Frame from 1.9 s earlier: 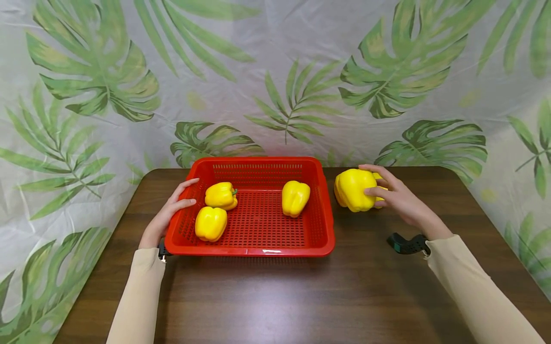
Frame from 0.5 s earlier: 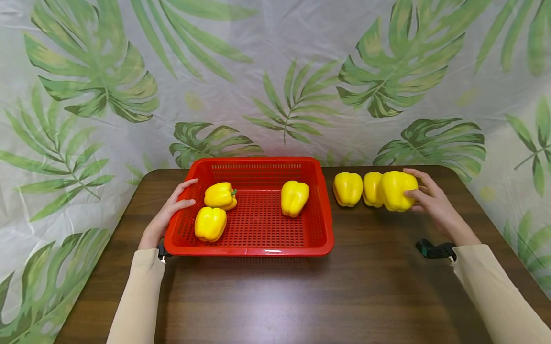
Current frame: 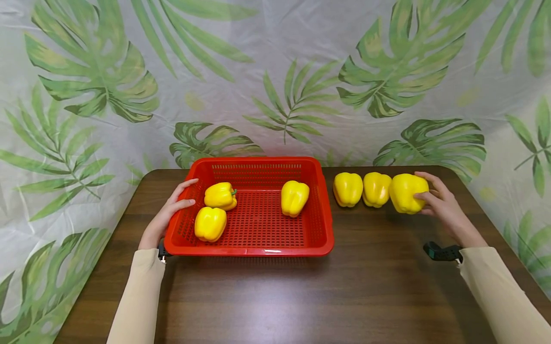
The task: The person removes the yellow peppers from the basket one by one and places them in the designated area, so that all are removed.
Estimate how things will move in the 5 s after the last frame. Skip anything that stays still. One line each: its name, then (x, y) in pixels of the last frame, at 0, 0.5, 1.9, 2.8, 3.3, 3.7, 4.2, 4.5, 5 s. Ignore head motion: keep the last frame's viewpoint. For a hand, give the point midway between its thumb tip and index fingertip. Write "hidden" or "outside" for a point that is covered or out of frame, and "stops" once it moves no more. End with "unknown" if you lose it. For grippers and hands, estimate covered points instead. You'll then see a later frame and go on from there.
right hand: (418, 181) (421, 181) (414, 181) (423, 180) (426, 176) (412, 177) (381, 176) (363, 174) (341, 171)

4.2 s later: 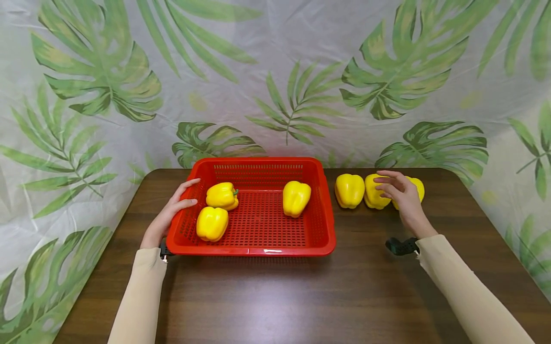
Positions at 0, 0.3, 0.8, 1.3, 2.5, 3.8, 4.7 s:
yellow bell pepper: (296, 198) (296, 198) (296, 198) (296, 198) (296, 198) (288, 198) (283, 201)
right hand: (383, 177) (365, 176) (343, 172) (322, 168) (296, 186) (293, 188) (288, 193)

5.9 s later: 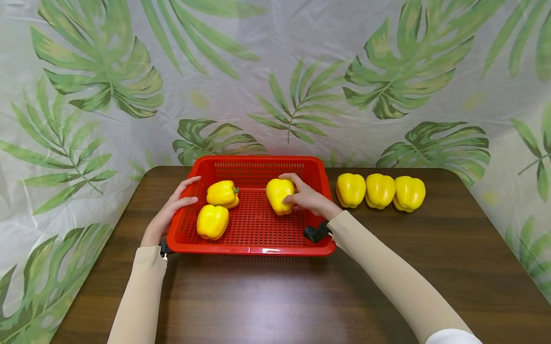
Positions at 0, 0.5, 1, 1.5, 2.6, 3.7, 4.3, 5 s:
yellow bell pepper: (281, 196) (282, 192) (289, 187) (301, 184) (331, 184) (355, 196) (363, 214) (361, 223)
right hand: (287, 189) (289, 184) (296, 180) (308, 176) (338, 175) (363, 189) (370, 205) (369, 214)

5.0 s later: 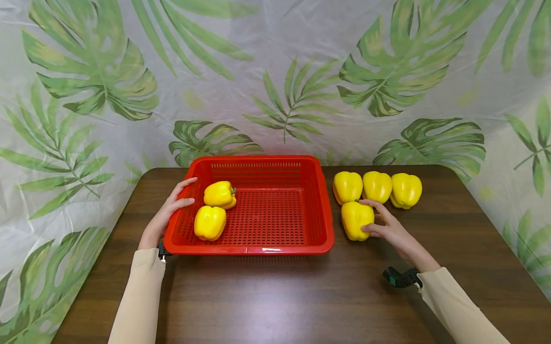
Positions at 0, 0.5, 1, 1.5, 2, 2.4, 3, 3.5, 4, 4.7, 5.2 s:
right hand: (366, 212) (367, 212) (367, 212) (373, 197) (364, 186) (333, 182) (301, 181) (275, 187) (247, 194) (234, 204) (224, 214)

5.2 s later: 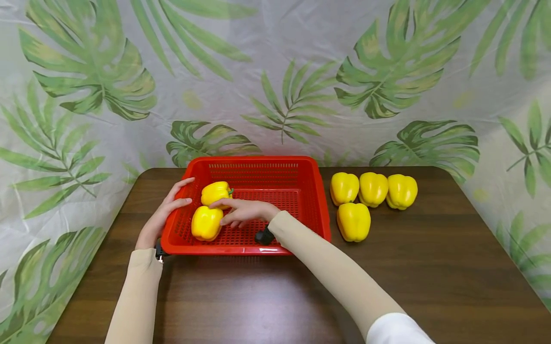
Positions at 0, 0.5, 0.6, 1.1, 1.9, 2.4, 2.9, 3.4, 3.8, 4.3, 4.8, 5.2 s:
yellow bell pepper: (207, 224) (206, 224) (206, 224) (208, 224) (209, 227) (211, 228) (225, 218) (238, 205) (249, 201) (263, 198) (274, 196) (286, 191)
right hand: (221, 215) (218, 216) (217, 215) (218, 212) (217, 219) (219, 221) (233, 208) (246, 196) (257, 192) (271, 189) (283, 186) (296, 181)

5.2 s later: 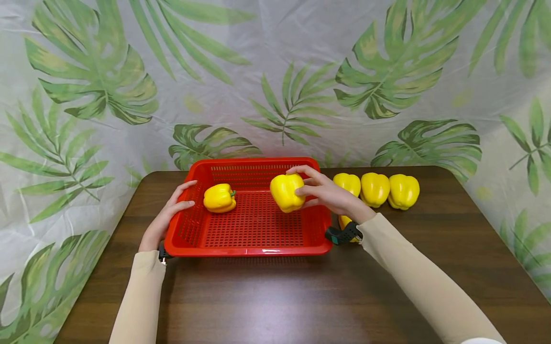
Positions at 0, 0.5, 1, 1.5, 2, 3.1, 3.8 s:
yellow bell pepper: (288, 192) (301, 191) (317, 187) (336, 188) (353, 191) (388, 205) (389, 218)
right hand: (296, 182) (311, 179) (328, 176) (346, 177) (366, 180) (400, 194) (398, 209)

